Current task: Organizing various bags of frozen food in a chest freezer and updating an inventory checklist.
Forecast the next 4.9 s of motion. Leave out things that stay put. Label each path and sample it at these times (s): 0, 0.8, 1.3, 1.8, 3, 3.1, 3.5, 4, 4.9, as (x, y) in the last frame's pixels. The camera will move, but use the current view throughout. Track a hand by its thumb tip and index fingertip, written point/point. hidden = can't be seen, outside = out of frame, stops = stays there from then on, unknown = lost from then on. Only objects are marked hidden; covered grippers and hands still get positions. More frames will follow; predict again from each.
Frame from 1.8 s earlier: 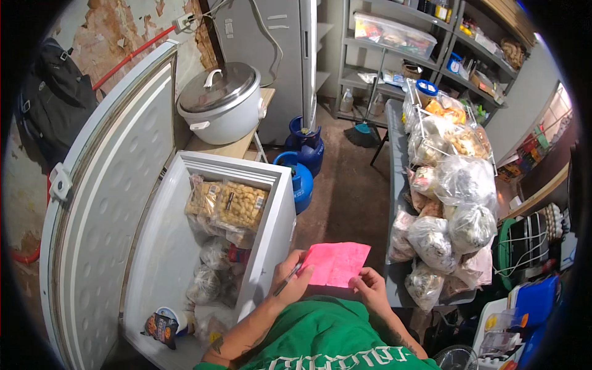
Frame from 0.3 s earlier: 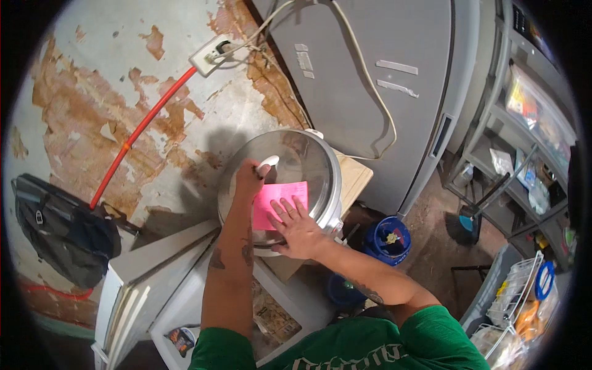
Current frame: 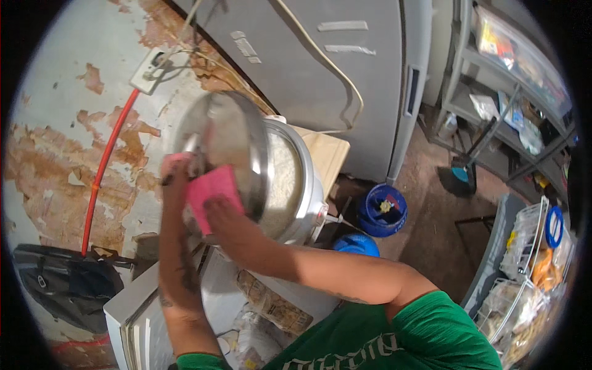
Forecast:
pink paper checklist: (215, 196) (253, 206) (252, 201) (242, 213) (242, 207) (242, 207) (242, 207) (250, 203) (249, 203)
pen: (170, 176) (221, 177) (224, 178) hidden hidden hidden hidden hidden hidden
steel rice cooker lid: (220, 162) (250, 180) (252, 186) (245, 193) stops
beige power cord: (333, 67) (333, 67) (333, 67) (333, 67) (240, 39) (222, 55) (222, 55) (222, 55) hidden
left hand: (186, 158)/(186, 159) (233, 170)/(225, 172) (234, 168)/(226, 170) (229, 257)/(218, 248) (280, 244)/(258, 233) (282, 273)/(267, 263) (298, 320)/(297, 317) (233, 200)/(237, 208) (294, 294)/(296, 293)
right hand: (223, 241)/(208, 214) (251, 252)/(244, 220) (256, 243)/(248, 217) (248, 228)/(240, 206) (250, 101)/(237, 95) (259, 130)/(241, 120) (396, 267)/(393, 257) (374, 261)/(370, 251) (390, 283)/(390, 279)

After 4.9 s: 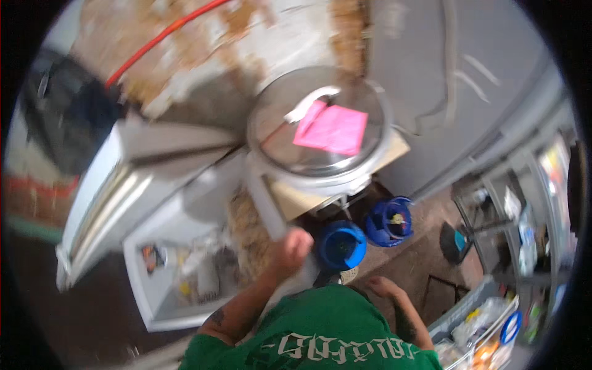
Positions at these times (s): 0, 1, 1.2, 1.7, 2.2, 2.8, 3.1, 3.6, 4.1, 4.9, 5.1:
left hand: (305, 238)/(304, 239) (225, 335)/(224, 335) (206, 320)/(207, 320) (197, 308)/(194, 299) (196, 308)/(186, 294) (198, 311)/(192, 297) (197, 310)/(192, 300) (197, 311)/(186, 296) (197, 311)/(193, 301) (199, 313)/(195, 304) (197, 313)/(194, 308)
right hand: (368, 284)/(367, 281) (253, 334)/(263, 333) (278, 334)/(286, 332) (299, 348)/(307, 346) (280, 327)/(288, 323) (255, 291)/(264, 275) (253, 294)/(259, 273) (257, 294)/(268, 281) (254, 294)/(267, 277) (249, 296)/(263, 281) (250, 296)/(262, 281)

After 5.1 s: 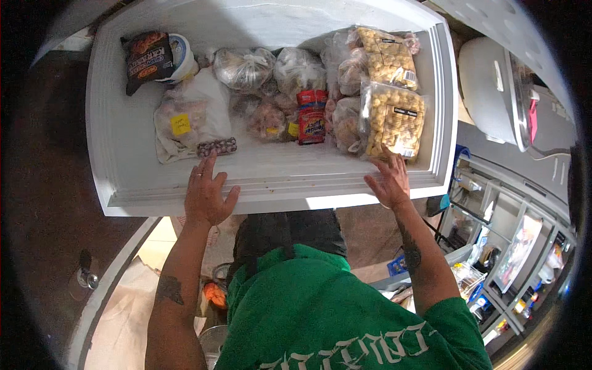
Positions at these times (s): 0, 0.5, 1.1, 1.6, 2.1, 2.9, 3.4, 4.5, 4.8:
small clear pack of red sausages: (216, 147) (216, 147) (216, 151) (185, 140) (183, 81) (180, 150) (180, 150) (180, 150) (194, 154)
small crumpled clear plastic bag: hidden hidden hidden hidden hidden hidden hidden (302, 285) (248, 326)
left hand: (234, 189)/(222, 175) (202, 142)/(199, 131) (213, 162)/(201, 148) (180, 161)/(163, 140) (175, 127)/(158, 84) (158, 162)/(157, 132) (192, 92)/(185, 76) (195, 119)/(194, 120) (186, 159)/(186, 147)
right hand: (364, 177)/(375, 158) (371, 184)/(376, 169) (370, 189)/(381, 176) (363, 175)/(373, 166) (360, 197)/(371, 178) (336, 203)/(340, 192) (318, 188)/(327, 193) (301, 282)/(317, 271) (256, 318)/(267, 315)

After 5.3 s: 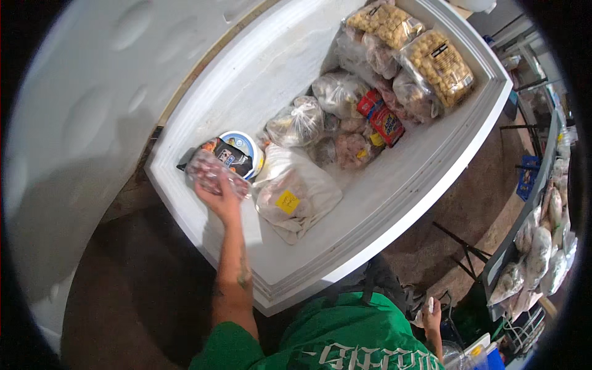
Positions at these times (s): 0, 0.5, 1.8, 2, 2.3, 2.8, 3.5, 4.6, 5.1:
small clear pack of red sausages: (217, 174) (201, 163) hidden hidden hidden (294, 159) stops
black chicken karaage bag: (227, 156) (227, 156) (220, 152) (249, 152) (313, 176) (450, 178) hidden hidden hidden
white vanilla ice cream tub: (241, 153) (241, 153) (241, 153) (241, 153) (241, 153) (241, 153) (241, 153) (241, 153) (270, 136)
small crumpled clear plastic bag: (426, 313) (422, 316) (432, 309) (449, 294) (453, 223) (479, 229) hidden hidden hidden
left hand: (224, 177)/(197, 177) (221, 168)/(198, 153) (210, 165)/(204, 155) (219, 161)/(217, 144) (163, 119)/(260, 110) (461, 170)/(427, 133) (266, 158)/(252, 151) (306, 173)/(296, 164) (251, 164)/(246, 165)
right hand: (424, 307)/(429, 299) (421, 309)/(427, 304) (438, 301)/(443, 302) (451, 279)/(453, 277) (461, 202)/(443, 184) (494, 205)/(484, 187) unknown

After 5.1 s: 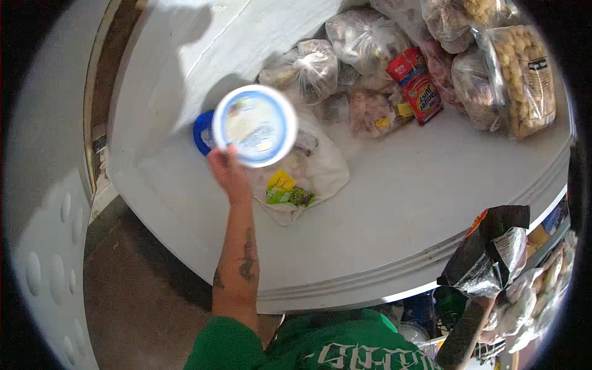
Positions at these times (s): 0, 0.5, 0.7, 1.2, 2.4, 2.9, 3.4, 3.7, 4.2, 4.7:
small clear pack of red sausages: (305, 143) (305, 143) (305, 143) (291, 130) (191, 162) (191, 162) (191, 162) (191, 162) hidden hidden
black chicken karaage bag: hidden hidden hidden hidden hidden hidden (462, 214) (433, 186) hidden (499, 162)
white vanilla ice cream tub: (255, 126) (199, 147) (200, 145) (200, 145) (200, 145) (200, 145) (200, 145) (200, 145) (200, 145) hidden
small green packet: (290, 194) (290, 194) (290, 194) (290, 194) (290, 194) (262, 167) (196, 166) (200, 168) (200, 168) hidden
small crumpled clear plastic bag: hidden hidden hidden hidden hidden hidden hidden (453, 294) (467, 341) (416, 325)
left hand: (235, 146)/(229, 145) (197, 178)/(206, 172) (243, 172)/(243, 168) (301, 148)/(307, 139) (281, 181)/(278, 170) (246, 160)/(250, 158) (215, 167)/(201, 169) (406, 238)/(405, 214) unknown

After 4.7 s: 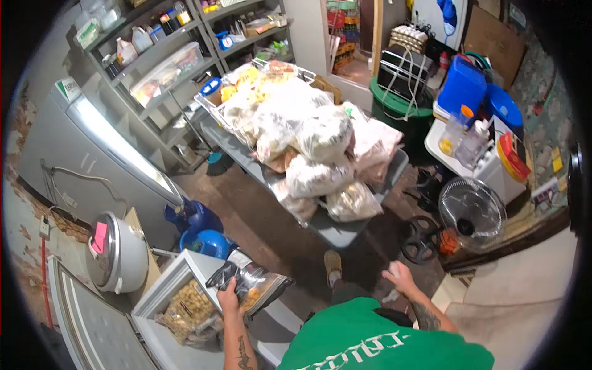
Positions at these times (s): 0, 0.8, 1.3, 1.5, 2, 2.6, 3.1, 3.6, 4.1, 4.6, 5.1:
black chicken karaage bag: (250, 282) (242, 87) stops
small crumpled clear plastic bag: (392, 282) (310, 186) (270, 140) (237, 96) hidden hidden hidden hidden hidden hidden hidden
round knotted food bag with black writing: (325, 133) (325, 133) (325, 133) (325, 133) (331, 136) (329, 134) (328, 162) (310, 146) (314, 157) (309, 147) (305, 149)
large clear bag of white food: (285, 116) (285, 116) (285, 116) (285, 116) (285, 116) (285, 116) (285, 116) (285, 116) (285, 116) (279, 160) (280, 167)
left hand: (231, 277)/(230, 274) (217, 138)/(209, 93) (252, 145)/(256, 138) (230, 113)/(231, 101) (324, 134)/(322, 122) (301, 112)/(307, 110) (311, 186)/(297, 163) (295, 171)/(279, 143) (297, 176)/(283, 147) (277, 171)/(263, 168) (267, 186)/(268, 192)
right hand: (381, 273)/(391, 271) (311, 186)/(305, 173) (282, 155)/(287, 141) (313, 182)/(315, 176) (347, 182)/(351, 178) (362, 152)/(349, 151) (355, 158)/(349, 159) (339, 148)/(342, 133) (342, 153)/(345, 143) (312, 153)/(319, 132) (310, 137)/(311, 123)

